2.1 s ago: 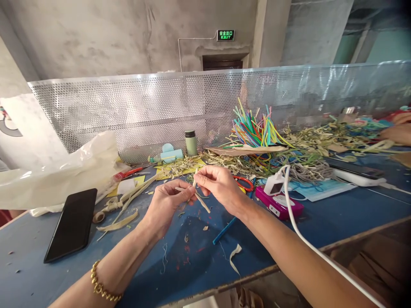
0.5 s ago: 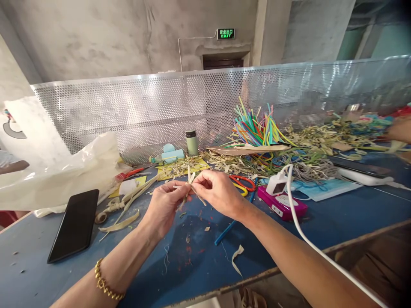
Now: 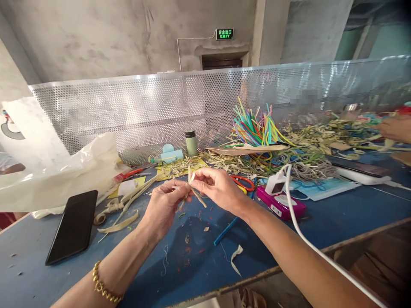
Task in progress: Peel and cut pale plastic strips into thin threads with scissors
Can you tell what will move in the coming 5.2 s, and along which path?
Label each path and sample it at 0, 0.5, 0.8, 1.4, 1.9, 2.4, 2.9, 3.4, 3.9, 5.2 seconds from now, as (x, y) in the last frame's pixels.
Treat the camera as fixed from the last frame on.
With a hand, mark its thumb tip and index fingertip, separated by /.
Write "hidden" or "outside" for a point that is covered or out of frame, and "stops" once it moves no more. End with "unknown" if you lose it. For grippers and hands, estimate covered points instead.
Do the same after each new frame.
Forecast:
pale knotted strip piece: (191, 186) (193, 186) (192, 185) (192, 185) (191, 184) (191, 186) (191, 184) (175, 177) (164, 173) (183, 180)
tangled green thread bundle: hidden hidden hidden hidden hidden hidden hidden (197, 180) hidden (212, 208)
left hand: (193, 186)/(191, 189) (196, 185)/(194, 188) (194, 183)/(192, 189) (195, 186)/(192, 193) (196, 186)/(193, 192) (196, 188)/(193, 192) (194, 186)/(193, 188) (179, 179)/(175, 178) (166, 174)/(163, 175) (185, 180)/(183, 182)
right hand: (191, 183)/(192, 187) (192, 185)/(195, 189) (191, 184)/(193, 188) (189, 182)/(194, 189) (190, 181)/(197, 189) (187, 183)/(193, 187) (188, 180)/(194, 189) (202, 163)/(203, 169) (197, 190)/(197, 195) (194, 176)/(194, 181)

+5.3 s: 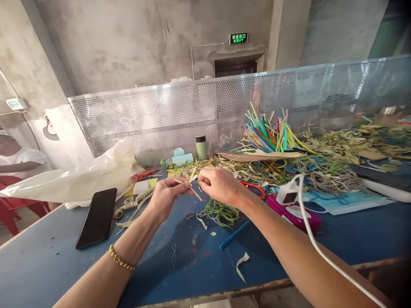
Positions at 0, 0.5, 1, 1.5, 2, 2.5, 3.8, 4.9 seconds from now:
pale knotted strip piece: (191, 184) (193, 192) (194, 189) (192, 184) (191, 189) (185, 178) (197, 203) (189, 182)
tangled green thread bundle: (220, 213) (219, 215) (219, 214) (219, 214) (218, 212) (225, 208) (224, 204) (224, 212)
left hand: (192, 184)/(190, 185) (196, 193)/(194, 197) (195, 190)/(195, 191) (192, 186)/(192, 190) (194, 189)/(192, 192) (185, 178)/(185, 179) (200, 203)/(199, 204) (192, 182)/(190, 188)
right hand: (202, 181)/(202, 186) (196, 184)/(197, 189) (194, 180)/(196, 182) (193, 176)/(195, 179) (196, 172)/(199, 176) (195, 170)/(199, 173) (194, 187)/(196, 187) (192, 181)/(190, 184)

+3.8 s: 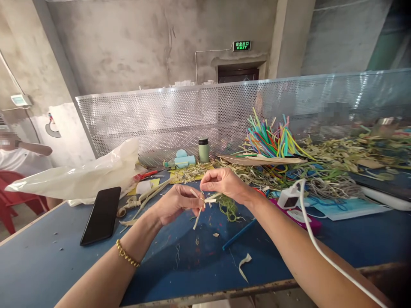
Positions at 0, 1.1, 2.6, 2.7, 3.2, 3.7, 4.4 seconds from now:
pale knotted strip piece: (203, 204) (194, 183) (197, 194) (199, 194) (195, 183) stops
tangled green thread bundle: (229, 206) (228, 213) (225, 212) (223, 208) (225, 210) (227, 218) hidden
left hand: (206, 204)/(205, 205) (198, 183)/(195, 189) (199, 193)/(198, 199) (203, 196)/(202, 202) (197, 183)/(194, 184) (196, 182)/(193, 190) (195, 182)/(193, 187)

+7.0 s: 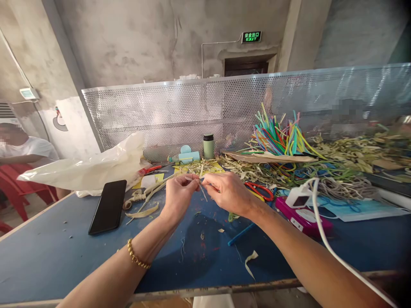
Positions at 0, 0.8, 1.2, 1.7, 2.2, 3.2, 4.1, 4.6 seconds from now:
tangled green thread bundle: (232, 214) (229, 214) (227, 215) (225, 210) (229, 207) (234, 210) (232, 207) (230, 205)
right hand: (205, 184)/(207, 191) (200, 188)/(200, 192) (205, 183)/(205, 185) (202, 185)/(203, 188) (205, 177)/(212, 187) (208, 179)/(205, 183) (207, 178)/(207, 184) (205, 176)/(205, 182)

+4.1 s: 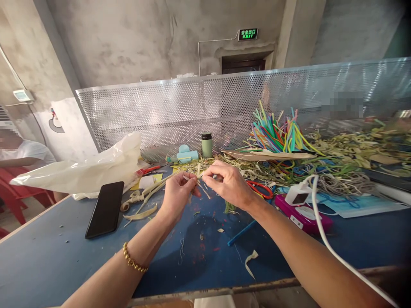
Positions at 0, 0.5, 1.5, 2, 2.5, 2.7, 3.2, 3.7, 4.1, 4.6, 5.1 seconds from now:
pale knotted strip piece: (198, 181) (202, 184) (205, 196) (202, 196) (202, 194) (202, 194) (203, 193) (201, 189) (202, 187) (203, 193) (203, 189)
tangled green thread bundle: (231, 206) (229, 204) (235, 212) (236, 217) stops
left hand: (200, 177)/(198, 180) (205, 182)/(205, 184) (206, 193)/(205, 198) (200, 194)/(202, 199) (200, 192)/(204, 198) (201, 191)/(204, 196) (200, 191)/(203, 196) (200, 187)/(203, 191) (203, 187)/(204, 189) (202, 189)/(203, 191) (202, 187)/(203, 185)
right hand: (205, 178)/(205, 183) (203, 175)/(203, 181) (211, 185)/(209, 188) (204, 185)/(208, 194) (208, 188)/(207, 192) (210, 189)/(202, 189) (210, 189)/(205, 188) (208, 188)/(205, 190) (205, 185)/(203, 188) (207, 189)/(207, 191) (206, 186)/(206, 190)

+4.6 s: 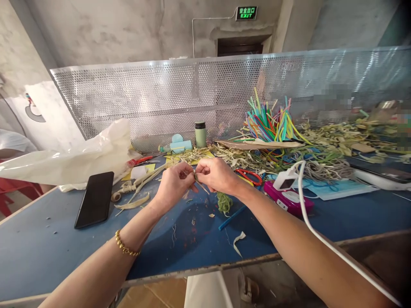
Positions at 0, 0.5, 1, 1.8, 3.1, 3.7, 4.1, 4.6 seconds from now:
pale knotted strip piece: (195, 180) (195, 176) (195, 175) (191, 171) (192, 181) (188, 179) (188, 182) (190, 178)
tangled green thread bundle: (225, 203) (224, 201) (223, 201) (224, 200) (216, 200) (214, 200) (220, 200) (220, 201)
left hand: (194, 176)/(195, 178) (194, 174)/(196, 173) (195, 172)/(196, 170) (191, 167)/(190, 168) (189, 175)/(192, 176) (184, 173)/(187, 174) (189, 175)/(190, 175) (184, 176)/(189, 176)
right hand: (199, 176)/(199, 178) (198, 173)/(199, 177) (196, 175)/(194, 173) (198, 168)/(199, 171) (202, 171)/(201, 173) (191, 176)/(195, 177) stops

